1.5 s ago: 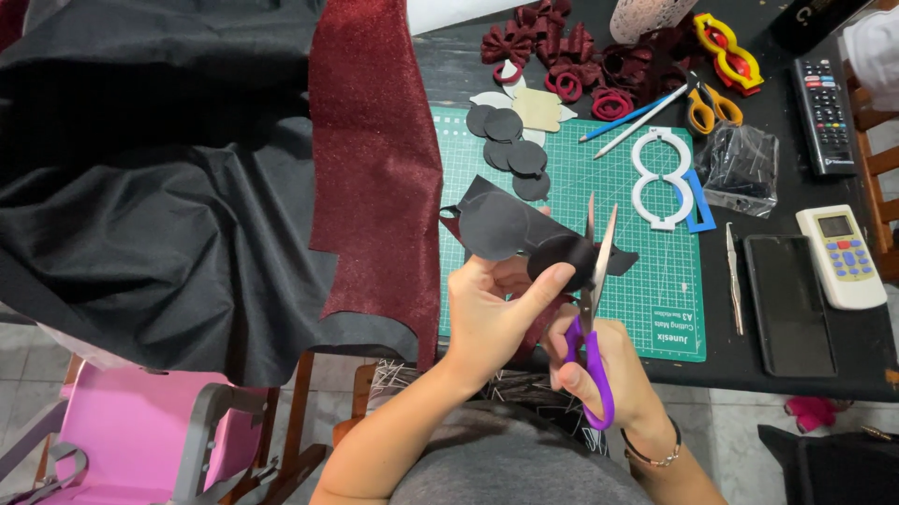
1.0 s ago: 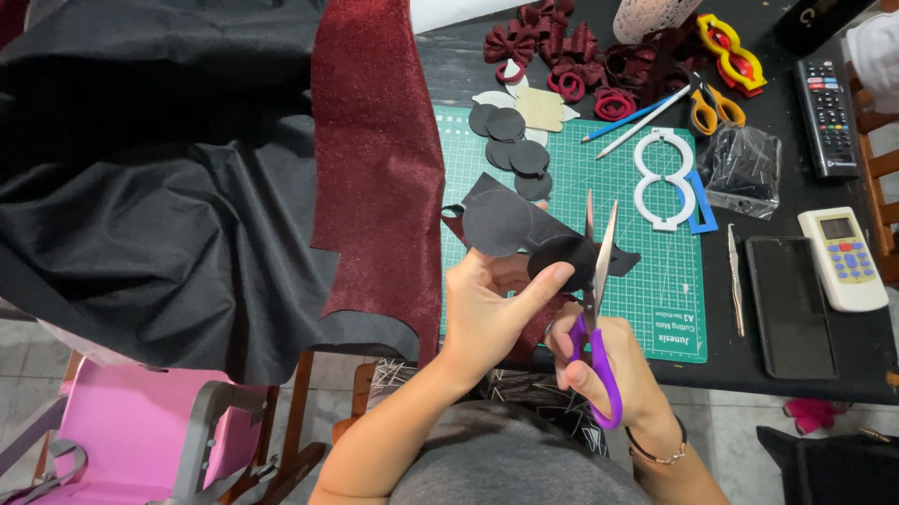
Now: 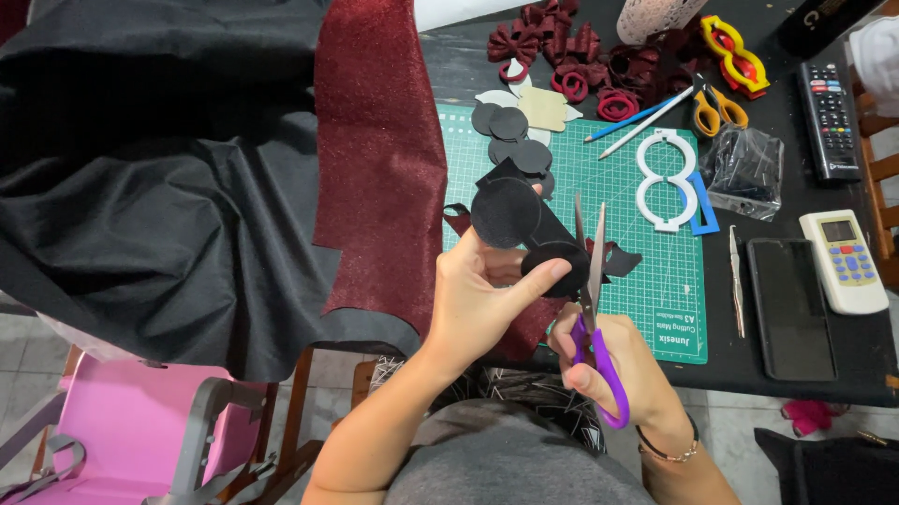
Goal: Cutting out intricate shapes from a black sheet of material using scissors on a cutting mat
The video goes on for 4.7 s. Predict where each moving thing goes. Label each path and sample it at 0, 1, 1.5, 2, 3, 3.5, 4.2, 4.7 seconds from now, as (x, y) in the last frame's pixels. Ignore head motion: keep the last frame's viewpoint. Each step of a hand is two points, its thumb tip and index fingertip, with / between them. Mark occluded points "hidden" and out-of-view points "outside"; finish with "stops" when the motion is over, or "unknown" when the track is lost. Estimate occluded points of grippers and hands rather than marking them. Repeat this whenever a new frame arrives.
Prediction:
purple-handled scissors: (590, 311) (589, 316) (592, 322) (595, 324) (601, 328) (595, 321) stops
black figure-eight fabric piece: (531, 234) (543, 237) (545, 235) (564, 241) (575, 245) (590, 243) (581, 252) (577, 261)
left hand: (565, 269)/(536, 193) (561, 270)/(528, 189) (557, 273)/(528, 182) (567, 281)/(557, 184) (567, 279)/(566, 198) (572, 263)/(570, 264) stops
right hand: (574, 372)/(574, 364) (581, 384)/(579, 369) (587, 390)/(592, 382) (590, 394)/(584, 377) (590, 396)/(603, 388) (570, 384)/(573, 366) (578, 386)/(589, 371) (583, 395)/(601, 380)

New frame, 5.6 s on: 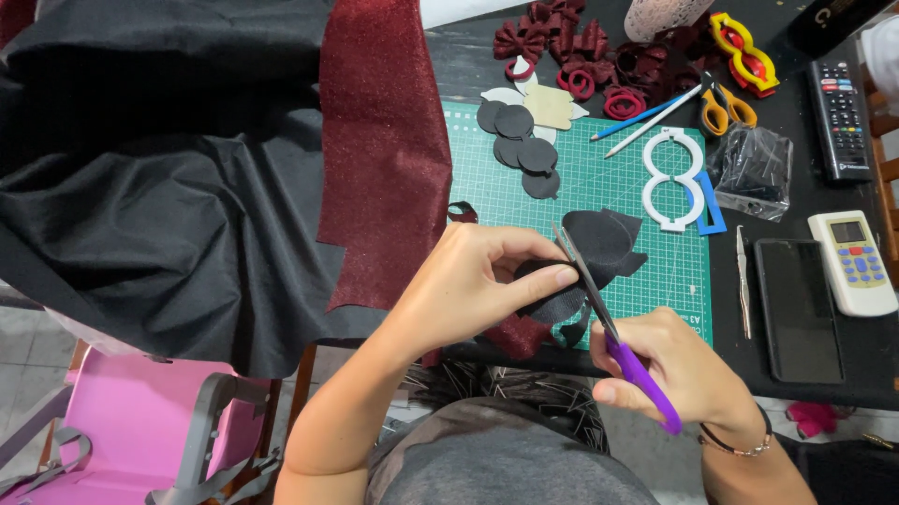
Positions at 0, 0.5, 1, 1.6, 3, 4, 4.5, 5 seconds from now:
purple-handled scissors: (608, 325) (609, 325) (605, 319) (605, 316) (611, 345) (615, 349) (607, 334) (598, 326)
black figure-eight fabric piece: (582, 264) (576, 263) (592, 271) (593, 271) (519, 205) (552, 233) (581, 257) (592, 270)
left hand: (571, 273)/(572, 277) (564, 258)/(565, 269) (572, 272)/(571, 274) (574, 274)/(574, 274) (501, 210)/(504, 208) (546, 233)/(545, 241) (569, 259)/(564, 266) (582, 277)/(572, 284)
right hand: (595, 391)/(619, 377) (601, 393)/(615, 378) (593, 392)/(599, 374) (589, 384)/(600, 368) (589, 409)/(603, 393) (620, 413)/(620, 405) (599, 389)/(592, 384) (577, 378)/(574, 378)

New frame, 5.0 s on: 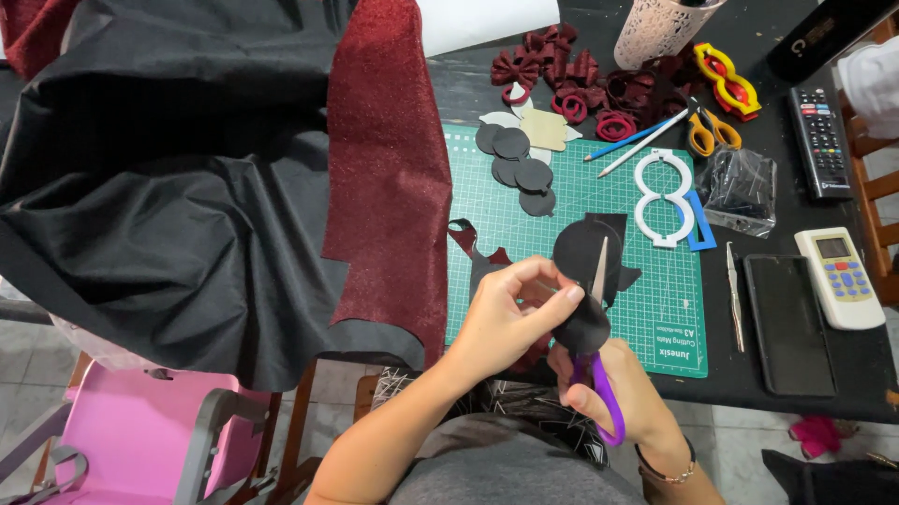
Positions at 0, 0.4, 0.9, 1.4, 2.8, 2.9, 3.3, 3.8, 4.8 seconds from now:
black figure-eight fabric piece: (586, 286) (581, 289) (582, 292) (584, 293) (586, 294) (586, 296) (589, 300) (594, 303) (575, 301)
left hand: (576, 293)/(566, 300) (575, 298)/(560, 311) (576, 302)/(556, 316) (576, 287)/(528, 303) (581, 277)/(571, 286) (583, 281)/(570, 290) (583, 283)/(575, 289) (594, 301)/(579, 313) (586, 286)/(588, 274)
right hand: (573, 391)/(571, 392) (569, 393)/(565, 388) (565, 391)/(570, 387) (566, 390)/(565, 383) (566, 387)/(567, 379) (568, 389)/(566, 384) (570, 390)/(569, 376) (577, 400)/(557, 370) (571, 386)/(567, 399)

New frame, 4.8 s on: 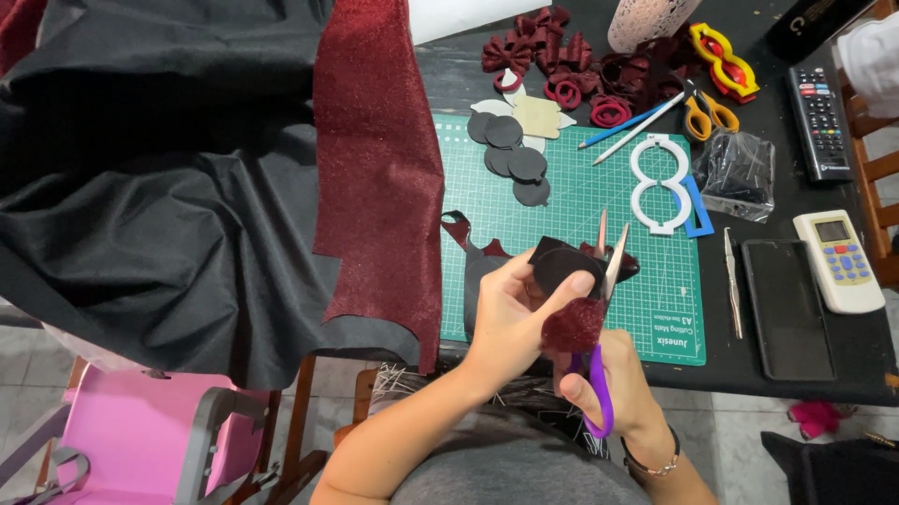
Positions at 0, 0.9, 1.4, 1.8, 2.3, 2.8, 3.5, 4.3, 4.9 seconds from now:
black figure-eight fabric piece: (570, 295) (563, 291) (569, 293) (568, 295) (568, 300) (564, 298) (561, 279) (547, 273) (548, 281)
left hand: (581, 280)/(584, 267) (579, 279)/(573, 278) (581, 279)/(564, 294) (578, 279)/(567, 289) (577, 279)/(567, 292) (575, 280)/(561, 297) (575, 282)/(551, 304) (566, 275)/(563, 282) (567, 281)/(562, 293)
right hand: (567, 381)/(565, 393) (569, 376)/(577, 389) (570, 379)/(569, 380) (569, 378)/(576, 377) (572, 381)/(572, 382) (575, 380)/(591, 380) (576, 382)/(570, 367) (567, 383)/(579, 379) (572, 382)/(583, 373)

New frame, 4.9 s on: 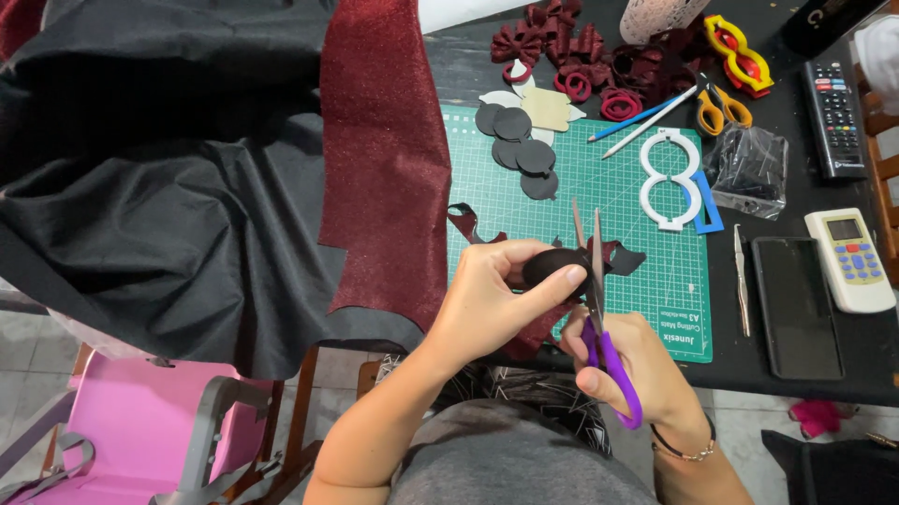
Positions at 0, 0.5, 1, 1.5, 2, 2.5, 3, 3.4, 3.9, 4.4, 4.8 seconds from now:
purple-handled scissors: (596, 313) (600, 317) (603, 316) (605, 320) (605, 318) (595, 301) (639, 291) (671, 308) (561, 282) (772, 93) (732, 101)
black figure-eight fabric piece: (556, 272) (555, 274) (561, 284) (557, 285) (569, 283) (588, 288) (529, 251) (518, 142) stops
black and maroon fabric strip: (530, 335) (530, 335) (530, 335) (530, 335) (530, 335) (530, 335) (530, 335) (530, 335) (530, 335) (505, 304) (509, 298)
small black fabric scrap: hidden hidden hidden hidden hidden hidden (539, 293) (539, 293) (539, 298) (674, 136) hidden
left hand: (577, 273)/(571, 284) (571, 269)/(571, 280) (576, 279)/(576, 292) (572, 282)/(572, 297) (581, 268)/(578, 275) (588, 265)/(584, 276) (525, 229)/(522, 240) (510, 118)/(483, 90) (524, 348)/(494, 317) (518, 348)/(494, 326) (517, 335)/(515, 326)
right hand: (579, 374)/(590, 365) (588, 384)/(602, 374) (592, 385)/(601, 371) (595, 388)/(609, 376) (592, 382)/(602, 373) (558, 352)/(564, 378) (595, 314)/(601, 334) (615, 326)/(634, 343) (536, 312)/(564, 294) (703, 134)/(702, 137) (678, 133)/(684, 138)

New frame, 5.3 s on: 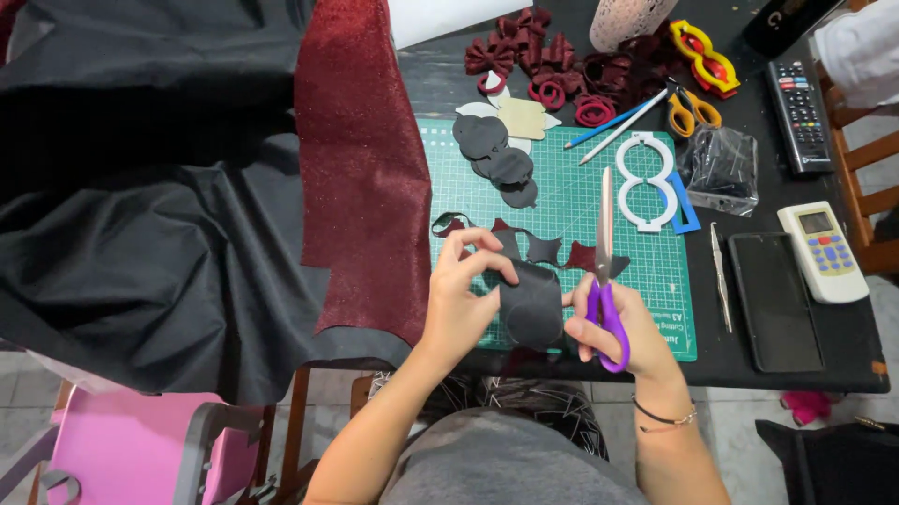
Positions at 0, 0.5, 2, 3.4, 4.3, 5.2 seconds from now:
purple-handled scissors: (603, 275) (614, 249) (561, 336) (564, 339) (566, 342) (580, 326)
black and maroon fabric strip: (528, 299) (514, 287) (540, 245) (540, 249) (553, 243) (566, 247)
left hand: (510, 279)/(509, 278) (510, 282)/(531, 303) (547, 287)/(534, 243) (551, 297)/(546, 273) (550, 277)/(546, 232) (572, 292)/(546, 259)
right hand: (560, 324)/(574, 321) (556, 295)/(585, 294) (542, 384)/(548, 371) (542, 383)/(556, 380) (549, 388)/(557, 388) (559, 382)/(539, 370)

